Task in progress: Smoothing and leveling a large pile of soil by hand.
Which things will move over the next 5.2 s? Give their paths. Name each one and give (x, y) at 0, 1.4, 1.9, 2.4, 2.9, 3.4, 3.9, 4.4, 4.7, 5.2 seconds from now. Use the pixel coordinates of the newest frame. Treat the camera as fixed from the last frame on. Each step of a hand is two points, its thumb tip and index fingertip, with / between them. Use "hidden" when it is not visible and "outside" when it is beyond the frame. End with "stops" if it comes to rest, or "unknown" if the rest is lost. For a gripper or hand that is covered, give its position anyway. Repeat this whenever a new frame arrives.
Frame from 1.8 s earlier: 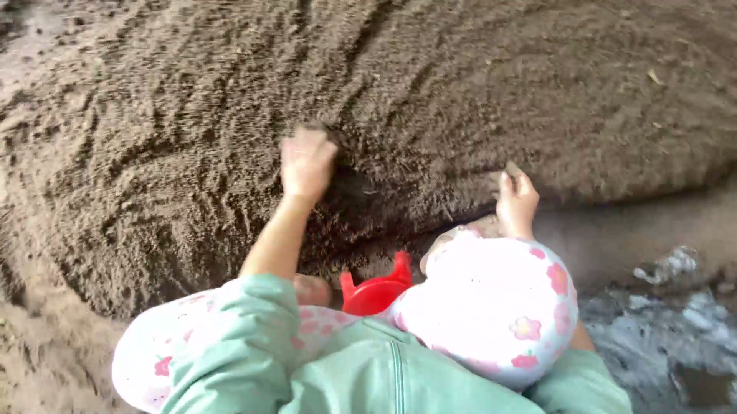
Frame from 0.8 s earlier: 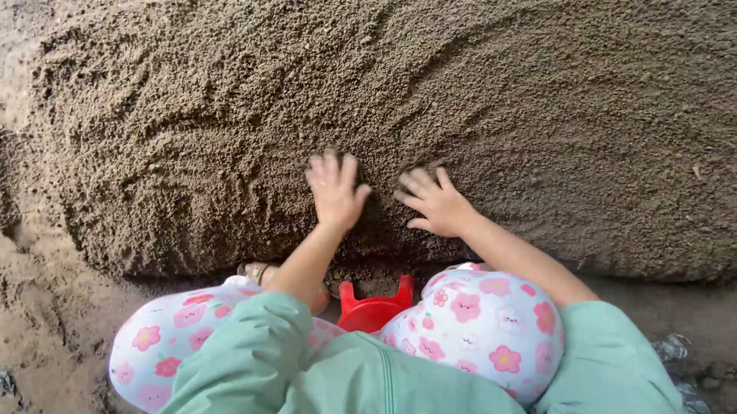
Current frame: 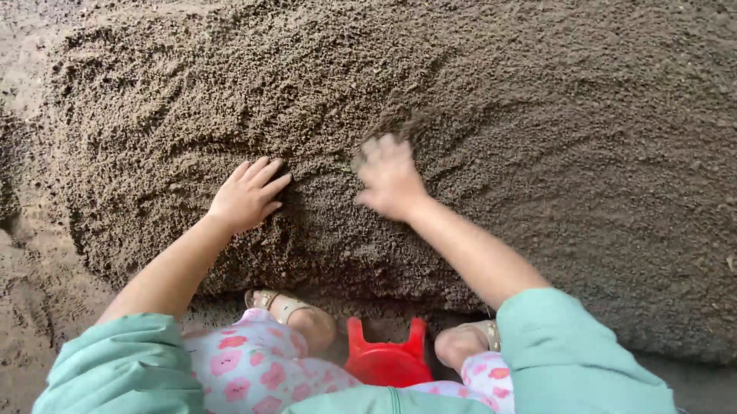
left hand: (283, 203)/(292, 175) (413, 83)/(402, 46) (430, 61)/(427, 41) (411, 126)/(415, 114) (394, 154)/(404, 152) (414, 158)/(409, 152) (413, 158)/(415, 151) (419, 192)/(427, 188) (427, 200)/(429, 194) (459, 155)/(459, 146)
right hand: (363, 192)/(364, 163) (424, 204)/(435, 192) (472, 199)/(488, 194) (532, 149)/(559, 136) (436, 145)/(423, 128) (577, 138)/(595, 128) (582, 201)/(610, 186) (576, 242)/(579, 233) (551, 256)/(562, 248) (548, 260)/(545, 249)

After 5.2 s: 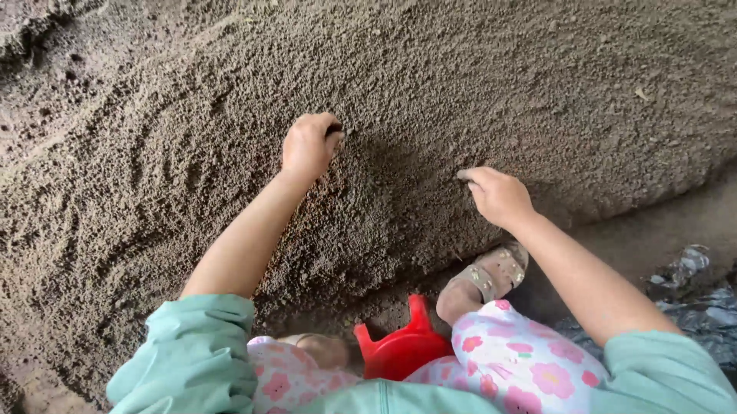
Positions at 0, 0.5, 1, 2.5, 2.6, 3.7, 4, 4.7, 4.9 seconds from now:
handful of dark soil clods: (333, 130) hidden hidden (397, 189) (368, 194) hidden hidden (303, 233) (295, 239)
left hand: (338, 136)/(334, 129) (366, 62)/(368, 50) (383, 43)/(376, 29) (390, 174)/(408, 172) (365, 183)/(379, 168) (326, 190)/(319, 180) (306, 175)/(294, 167) (319, 234)/(308, 230) (366, 245)/(359, 227)
right hand: (469, 184)/(464, 175) (476, 182)/(469, 173) (481, 183)/(464, 177) (424, 177)/(418, 139) (462, 148)/(463, 126) (450, 233)/(454, 227) (447, 235)/(447, 227) (423, 223)/(423, 218) (419, 229)/(420, 224)

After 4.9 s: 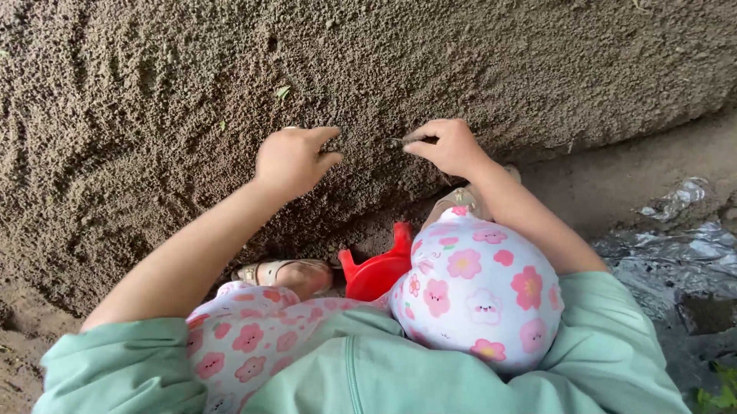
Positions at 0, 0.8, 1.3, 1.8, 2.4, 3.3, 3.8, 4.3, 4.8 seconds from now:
handful of dark soil clods: (265, 150) (231, 178) (218, 187) (221, 187) (214, 186) (235, 182) (369, 142) (371, 146) (373, 149)
left hand: (343, 156)/(337, 136) (248, 174)/(238, 180) (238, 179)/(224, 192) (242, 184)/(231, 197) (236, 183)/(226, 187) (248, 182)/(244, 192) (375, 151)/(380, 143) (386, 117)/(387, 139) (366, 121)/(375, 125)
right hand: (406, 144)/(407, 139) (434, 170)/(447, 171) (466, 151)/(482, 161) (418, 166)/(427, 172) (415, 46)/(410, 44) (432, 182)/(439, 188) (399, 157)/(408, 172) (448, 84)/(448, 68) (396, 125)/(396, 108)

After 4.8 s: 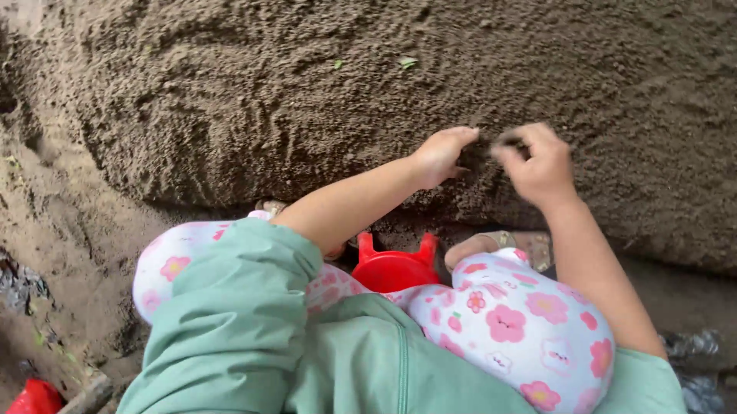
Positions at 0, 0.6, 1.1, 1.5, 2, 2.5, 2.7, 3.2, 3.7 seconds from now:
handful of dark soil clods: (466, 158) (216, 197) hidden hidden hidden hidden hidden hidden hidden
left hand: (476, 129)/(479, 137) (219, 181)/(218, 184) (20, 197)/(8, 194) (189, 83)/(178, 74) (179, 116)/(182, 126) (268, 159)/(276, 157) (266, 168)/(273, 175) (182, 125)/(179, 137) (117, 115)/(133, 121)
right hand: (499, 147)/(505, 132) (522, 150)/(526, 138) (518, 139)/(519, 124) (506, 155)/(507, 139) (494, 153)/(494, 139) (496, 152)/(496, 138) (490, 151)/(491, 139) (497, 155)/(497, 143) (493, 158)/(495, 145)

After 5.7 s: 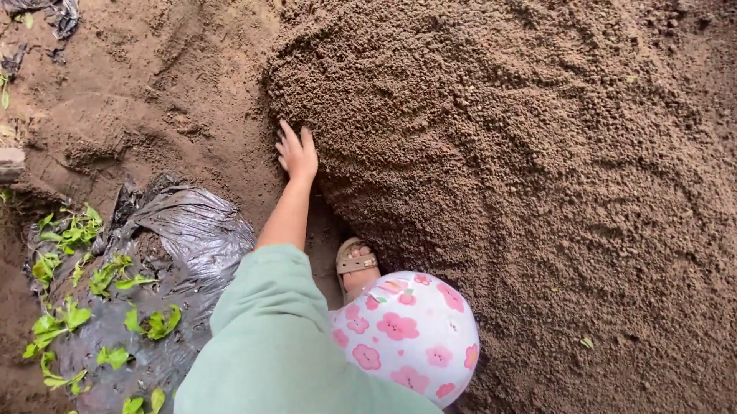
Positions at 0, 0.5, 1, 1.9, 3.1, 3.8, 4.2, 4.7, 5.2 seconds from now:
left hand: (305, 127)/(281, 120) (304, 47)/(295, 24) (443, 71)/(440, 36) (514, 251)/(552, 216) outside (603, 240)/(648, 217) (502, 231)/(535, 199) (525, 182)/(543, 139) (457, 334)/(488, 338)

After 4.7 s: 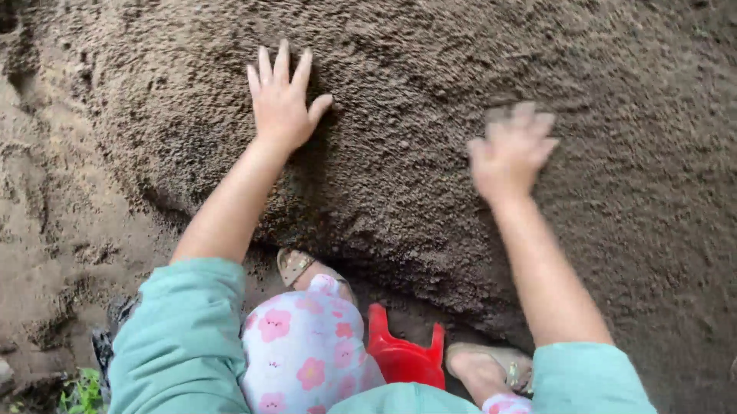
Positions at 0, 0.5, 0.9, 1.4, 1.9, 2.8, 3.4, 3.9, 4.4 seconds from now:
left hand: (335, 105)/(314, 59) (399, 270)/(427, 256) (389, 198)/(405, 156) (405, 234)/(434, 201) (426, 262)/(453, 258) (506, 309)/(513, 297) (645, 263)/(661, 264) (551, 260)/(564, 234) (439, 130)/(444, 95)
right hand: (479, 145)/(497, 121) (536, 100)/(545, 72) (450, 211)/(446, 197) (522, 216)/(537, 193) (657, 267)/(662, 260) (594, 326)/(646, 324) outside outside (627, 393)/(629, 392)

